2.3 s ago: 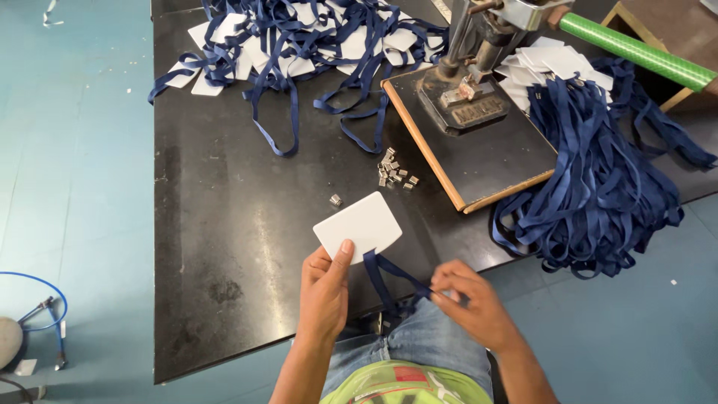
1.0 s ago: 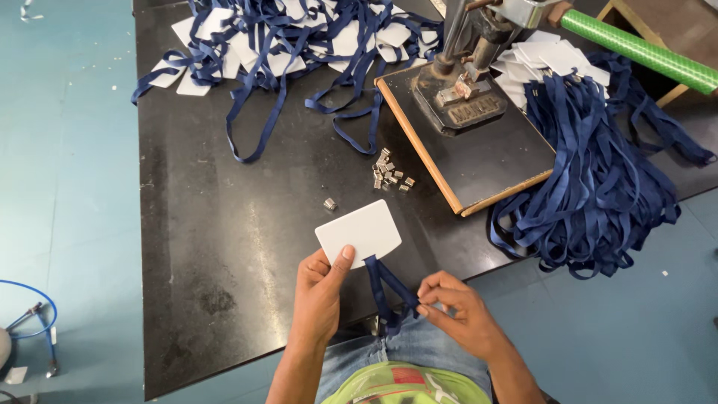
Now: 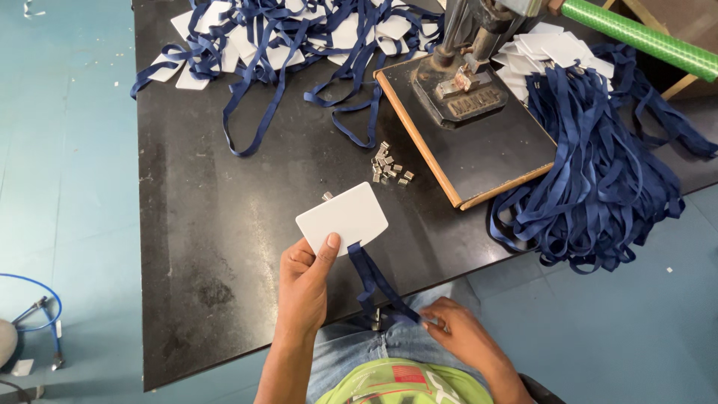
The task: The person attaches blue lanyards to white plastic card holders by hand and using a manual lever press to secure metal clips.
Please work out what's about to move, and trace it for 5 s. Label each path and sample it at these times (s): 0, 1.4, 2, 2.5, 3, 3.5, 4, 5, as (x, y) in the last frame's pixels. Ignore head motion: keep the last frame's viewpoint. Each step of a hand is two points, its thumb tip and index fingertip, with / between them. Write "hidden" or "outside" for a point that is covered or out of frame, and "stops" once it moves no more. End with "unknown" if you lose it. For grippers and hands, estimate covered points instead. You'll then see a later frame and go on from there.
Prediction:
white card holder with blue lanyard: (342, 220) (398, 255) (406, 236) (400, 242) (385, 247) (384, 247) (384, 248) (388, 258)
left hand: (334, 239)/(348, 232) (387, 265)/(397, 266) (400, 288)/(412, 275) (388, 277)/(400, 277) (363, 261)/(368, 266) (363, 262)/(367, 261) (363, 262)/(367, 267) (364, 267)/(366, 277)
right hand: (423, 325)/(423, 318) (422, 253)/(420, 211) (425, 233)/(424, 213) (418, 238)/(415, 219) (377, 185)/(375, 168) (342, 171)/(334, 146) (386, 175)/(378, 168) (371, 224)/(366, 211)

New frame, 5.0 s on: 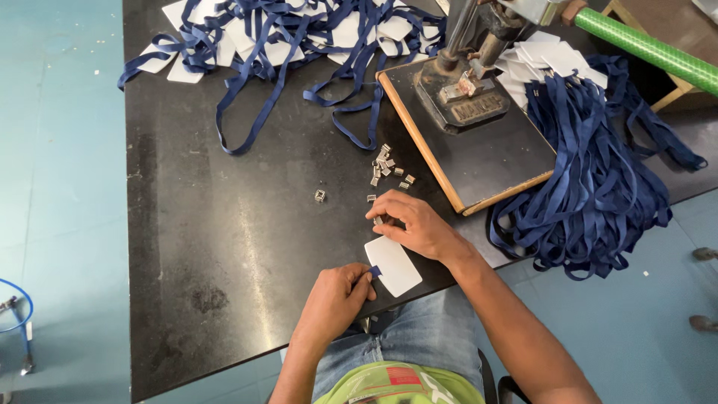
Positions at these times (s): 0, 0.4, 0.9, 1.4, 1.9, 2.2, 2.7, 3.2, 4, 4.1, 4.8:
white card holder with blue lanyard: (393, 266) (389, 270) (383, 263) (384, 270) (374, 289) (368, 299) (385, 296) (391, 282) (392, 294) (391, 293) (385, 287)
small metal clip: (377, 221) (375, 245) (378, 244) (381, 244) (385, 243) (371, 244) stops
left hand: (369, 275)/(370, 285) (365, 275)/(367, 286) (368, 282)/(372, 284) (367, 280)/(375, 280) (353, 301)/(357, 314) (346, 312)/(352, 325) (361, 303)/(362, 316) (359, 287)/(361, 304) (357, 305)/(368, 313) (363, 300)/(367, 310) (359, 296)/(356, 268)
right hand: (376, 231)/(371, 218) (380, 255)/(371, 240) (374, 287)/(369, 276) (373, 285)/(369, 273) (383, 250)/(373, 241) (382, 266)/(372, 226) (380, 259)/(373, 236) (381, 309)/(374, 281) (388, 332)/(375, 280) (389, 333)/(376, 283) (369, 313)/(368, 300)

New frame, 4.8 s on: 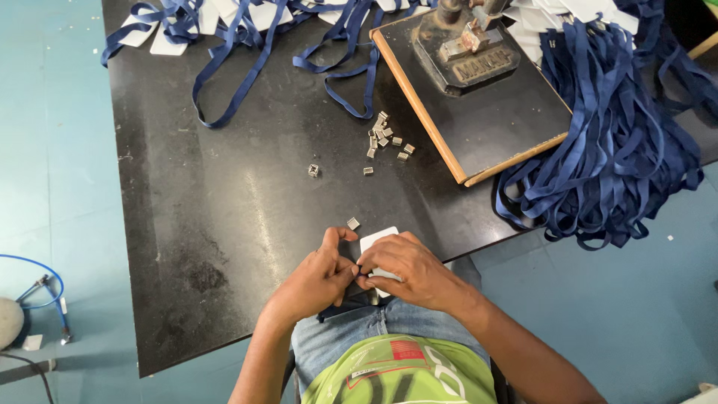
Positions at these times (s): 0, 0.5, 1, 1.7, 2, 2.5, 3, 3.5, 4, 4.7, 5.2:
white card holder with blue lanyard: (383, 260) (382, 267) (382, 270) (384, 272) (384, 272) (389, 252) (376, 211) (380, 217) (379, 216) (382, 216) (386, 217)
left hand: (356, 269)/(352, 240) (349, 267)/(352, 246) (344, 265)/(344, 253) (348, 270)/(345, 257) (352, 270)/(346, 258) (360, 262)/(356, 241) (345, 227)/(343, 220) (344, 228)/(340, 222) (348, 234)/(344, 227) (345, 227)/(342, 228) (347, 227)/(342, 221)
right hand: (366, 287)/(365, 273) (371, 287)/(361, 258) (359, 281)/(361, 271) (362, 282)/(362, 274) (361, 280)/(364, 275) (369, 257)/(376, 241) (355, 224)/(357, 207) (359, 223)/(359, 215) (363, 227)/(360, 220) (360, 233)/(356, 215) (357, 227)/(362, 220)

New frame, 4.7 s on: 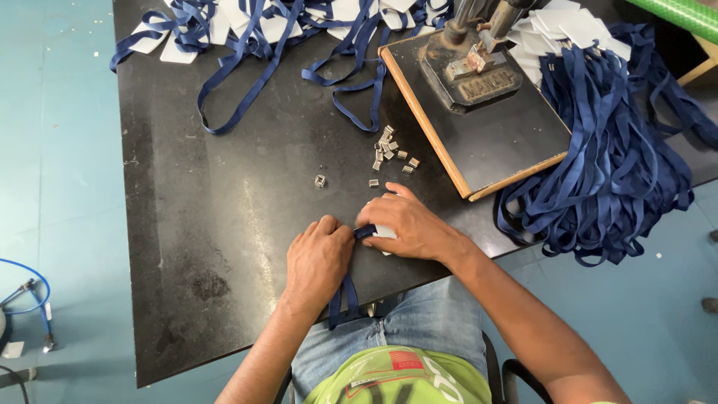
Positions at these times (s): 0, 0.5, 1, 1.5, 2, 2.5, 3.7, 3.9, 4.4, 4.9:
white card holder with blue lanyard: (387, 229) (390, 229) (398, 235) (477, 185) (513, 60) (500, 59) (507, 58) (505, 64) (539, 129) (655, 13)
small metal clip: hidden hidden (362, 239) (427, 199) (467, 64) hidden hidden hidden (521, 164) hidden
green press lever handle: (687, 13) (687, 13) (687, 13) (687, 13) (687, 13) (687, 13) (604, 79) (697, 15) stops
left hand: (351, 239)/(347, 240) (353, 239)/(347, 233) (353, 243)/(351, 236) (422, 202)/(420, 175) (468, 70)/(463, 50) (467, 59)/(459, 51) (469, 60)/(458, 36) (468, 65)/(460, 43) (505, 170)/(514, 138) (437, 308)/(450, 279)
right hand: (366, 245)/(362, 227) (362, 239)/(366, 233) (397, 255)/(409, 203) (485, 181)/(488, 140) (518, 56)/(524, 30) (581, 12)/outside (699, 168)/(662, 174) outside (572, 159)/(569, 131) (659, 19)/(676, 7)

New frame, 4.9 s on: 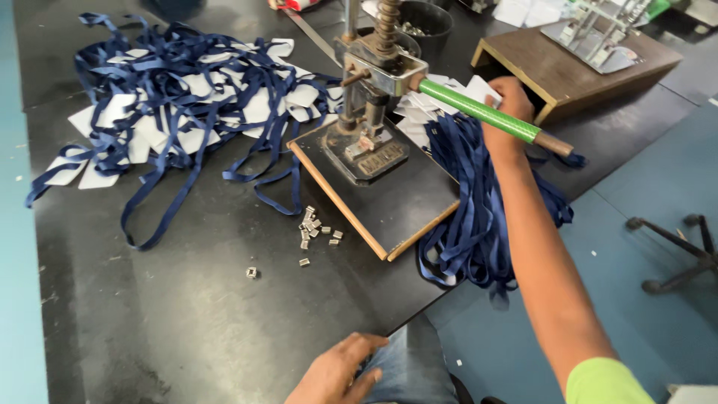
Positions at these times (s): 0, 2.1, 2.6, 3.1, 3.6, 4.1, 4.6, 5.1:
white card holder with blue lanyard: hidden (249, 324) (315, 339) (371, 257) (384, 295) (321, 290) (306, 286) (350, 370)
left hand: (380, 381)/(388, 346) (226, 343)/(249, 289) (308, 386)/(305, 286) (326, 368)/(346, 352) (287, 399)/(277, 334) (313, 313)/(331, 299) (302, 311)/(315, 296) (291, 350)/(342, 344)

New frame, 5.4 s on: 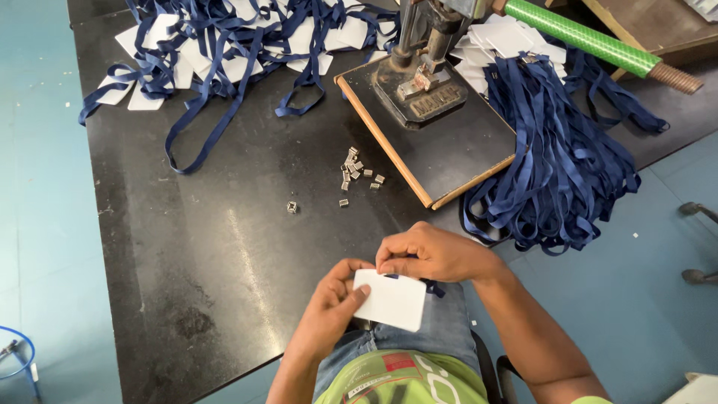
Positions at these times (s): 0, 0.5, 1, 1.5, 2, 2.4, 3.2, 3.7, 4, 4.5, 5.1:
white card holder with blue lanyard: (389, 300) (348, 257) (317, 229) (306, 220) (332, 225) (366, 230) (366, 227) (355, 238) (355, 239) (387, 281) (375, 281)
small metal clip: (343, 202) (343, 202) (343, 202) (343, 202) (343, 202) (343, 202) (343, 202) (343, 202) (343, 202) (334, 231) (362, 269)
left hand: (371, 292)/(375, 272) (366, 283)/(353, 254) (313, 242)/(319, 230) (297, 233)/(302, 217) (326, 238)/(328, 222) (364, 263)/(371, 253) (359, 267)/(373, 262) (353, 269)/(364, 271) (347, 266)/(355, 272) (358, 295)/(362, 297) (351, 281)/(360, 280)
right hand: (383, 276)/(381, 273) (370, 256)/(361, 258) (415, 288)/(411, 284) (502, 292)/(499, 289) (441, 277)/(435, 268) (383, 229)/(381, 220) (383, 222)/(385, 221) (367, 232)/(372, 210) (361, 210)/(362, 189) (338, 235)/(335, 227) (367, 278)/(365, 266)

